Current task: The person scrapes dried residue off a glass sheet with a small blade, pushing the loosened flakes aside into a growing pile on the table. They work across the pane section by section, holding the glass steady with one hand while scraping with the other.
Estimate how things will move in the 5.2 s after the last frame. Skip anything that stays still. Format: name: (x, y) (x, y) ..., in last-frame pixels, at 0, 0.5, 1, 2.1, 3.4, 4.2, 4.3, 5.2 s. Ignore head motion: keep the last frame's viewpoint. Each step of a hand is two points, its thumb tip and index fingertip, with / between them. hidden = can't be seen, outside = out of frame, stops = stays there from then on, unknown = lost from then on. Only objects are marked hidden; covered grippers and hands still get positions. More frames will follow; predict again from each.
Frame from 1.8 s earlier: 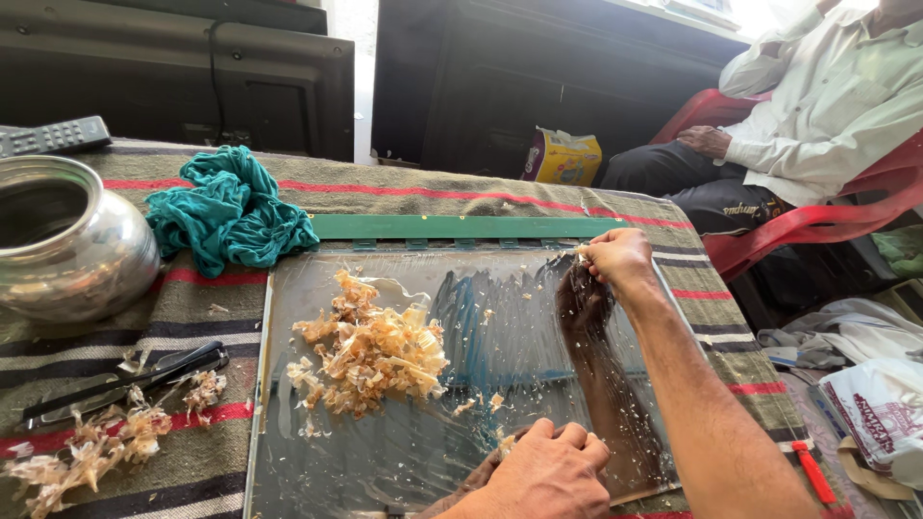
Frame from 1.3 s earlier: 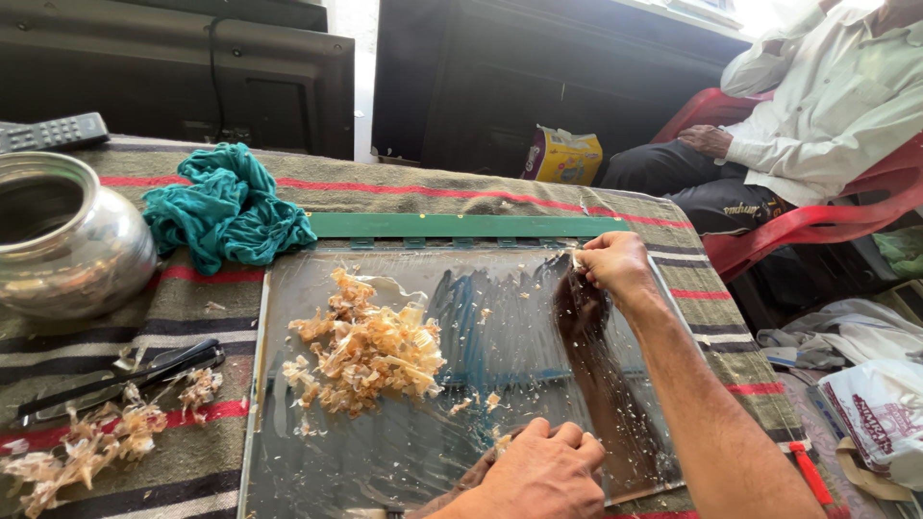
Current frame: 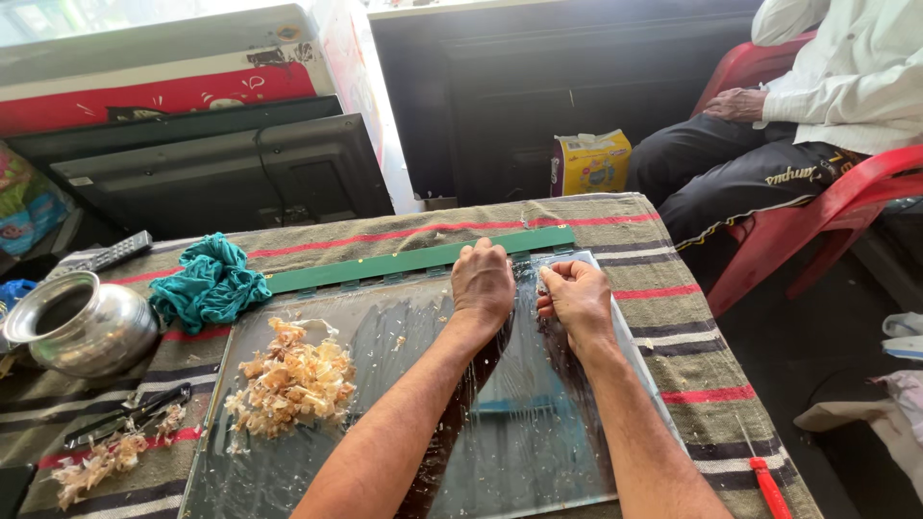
left hand: (510, 263)/(500, 265) (502, 261)/(494, 267) (493, 261)/(483, 268) (491, 262)/(481, 258) (493, 269)/(493, 265) (489, 253)/(475, 260) (499, 265)/(479, 264) (495, 265)/(478, 260)

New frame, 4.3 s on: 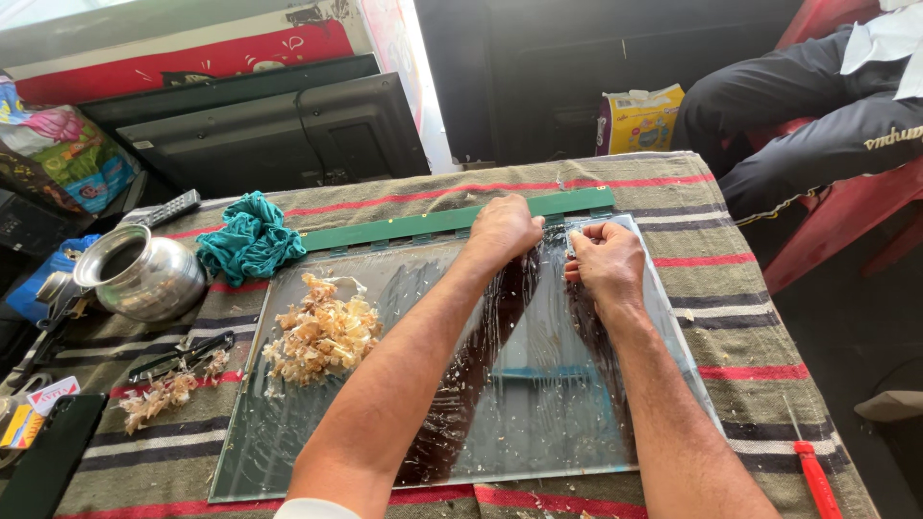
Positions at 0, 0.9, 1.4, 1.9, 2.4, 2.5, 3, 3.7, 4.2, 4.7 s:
small scraper blade: (571, 241) (572, 241) (571, 242) (573, 244) (570, 246) (564, 244) (539, 237) (540, 236) (527, 242) (554, 255)
left hand: (538, 223)/(516, 222) (534, 223)/(515, 218) (501, 231)/(487, 246) (517, 231)/(521, 231) (500, 237)/(485, 248) (501, 252)/(482, 258) (479, 285)/(487, 284) (482, 283)/(492, 282) (486, 280)/(491, 278) (502, 239)/(492, 241)
right hand: (573, 231)/(576, 234) (573, 232)/(576, 236) (574, 232)/(577, 235) (574, 230)/(577, 234) (569, 233)/(572, 236) (565, 234)/(568, 238) (536, 228)/(542, 228) (536, 228)/(543, 231) (527, 233)/(536, 232) (547, 250)/(557, 252)

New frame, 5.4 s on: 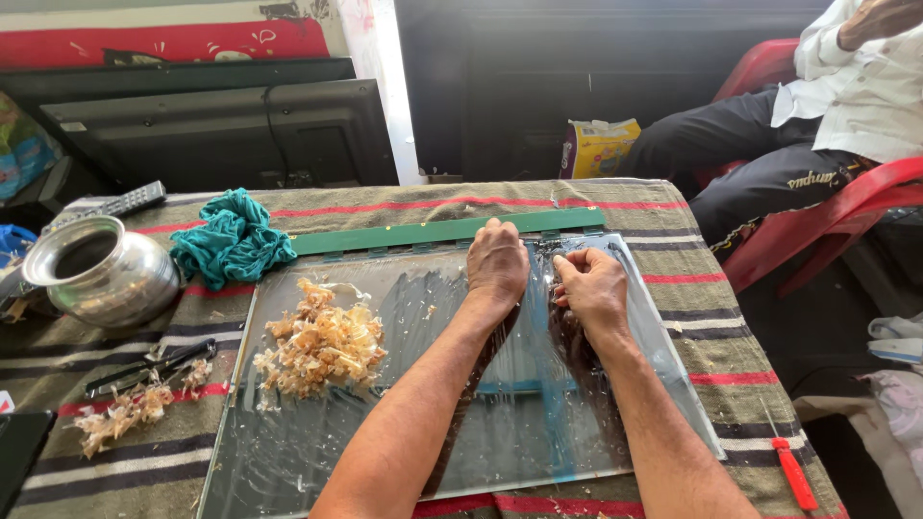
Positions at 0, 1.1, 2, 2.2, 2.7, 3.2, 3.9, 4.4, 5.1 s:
small scraper blade: (557, 267) (527, 251) (521, 255) (518, 263) (524, 250) (518, 258) (521, 250) (510, 256) (515, 248)
left hand: (521, 243)/(513, 242) (471, 305)/(478, 306) (471, 333)/(481, 330) (473, 332)/(481, 331) (467, 342)/(479, 336) stops
right hand: (557, 258)/(562, 263) (524, 240)/(531, 242) (521, 245)/(529, 248) (518, 255)/(524, 257) (521, 242)/(529, 247) (517, 252)/(525, 253) (519, 243)/(526, 245) (507, 249)/(516, 252) (515, 241)/(523, 244)

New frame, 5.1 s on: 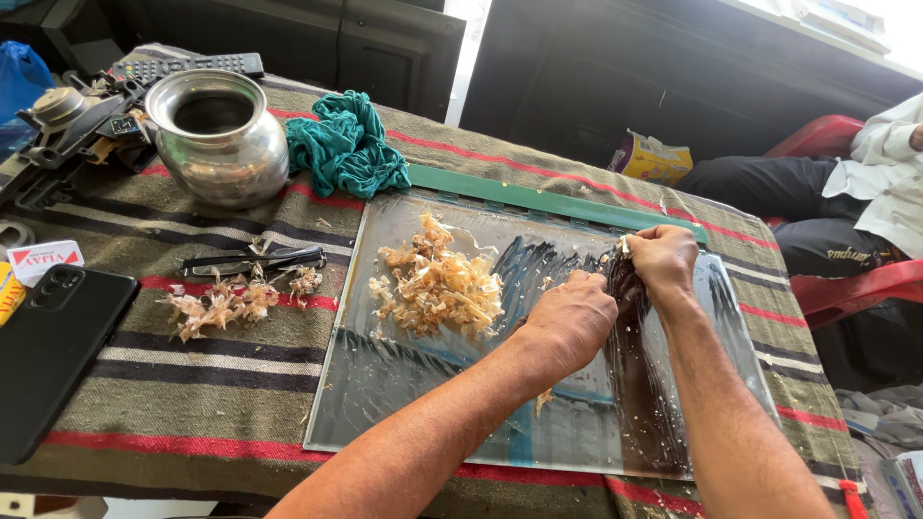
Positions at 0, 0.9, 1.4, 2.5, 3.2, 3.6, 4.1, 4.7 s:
small scraper blade: (625, 245) (620, 249) (650, 266) (655, 272) (656, 271) (653, 272) (617, 258) (609, 254)
left hand: (587, 329)/(596, 324) (579, 329)/(592, 325) (613, 260)/(600, 263) (604, 238)/(589, 227) (593, 237)/(583, 234) (606, 234)/(591, 250) (549, 296)/(556, 299) (545, 314)/(552, 311)
right hand: (628, 238)/(633, 242) (619, 242)/(627, 247) (652, 260)/(655, 264) (661, 264)/(658, 271) (662, 263)/(658, 270) (658, 263)/(656, 268) (619, 251)/(624, 254) (611, 248)/(617, 252)

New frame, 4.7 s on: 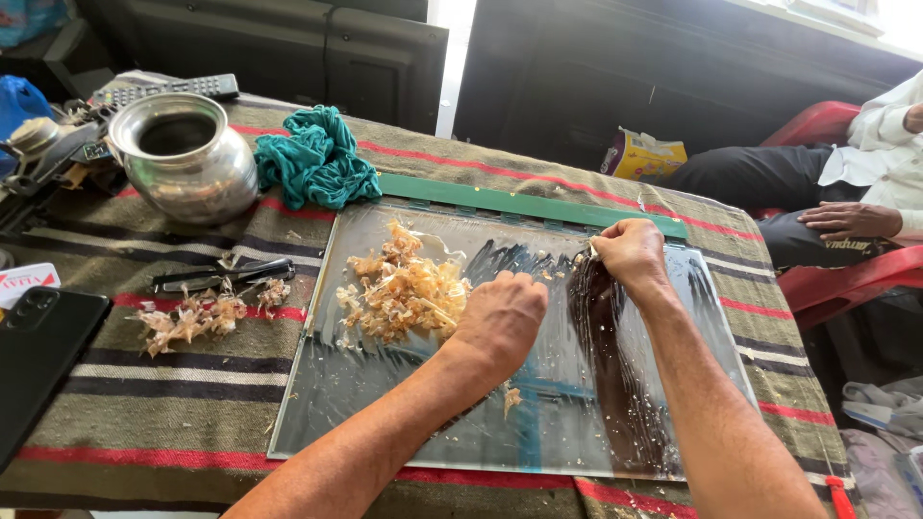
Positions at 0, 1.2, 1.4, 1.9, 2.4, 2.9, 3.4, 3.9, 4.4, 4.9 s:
small scraper blade: (593, 248) (602, 246) (595, 246) (579, 264) (594, 244) (584, 251) (592, 257) (583, 244) (582, 273) (585, 244)
right hand: (595, 241)/(601, 245) (600, 237)/(606, 244) (594, 238)/(601, 242) (581, 255)/(590, 259) (593, 236)/(600, 241) (584, 244)/(590, 248) (592, 248)/(597, 253) (585, 239)/(592, 243) (582, 262)/(587, 267) (589, 238)/(595, 242)

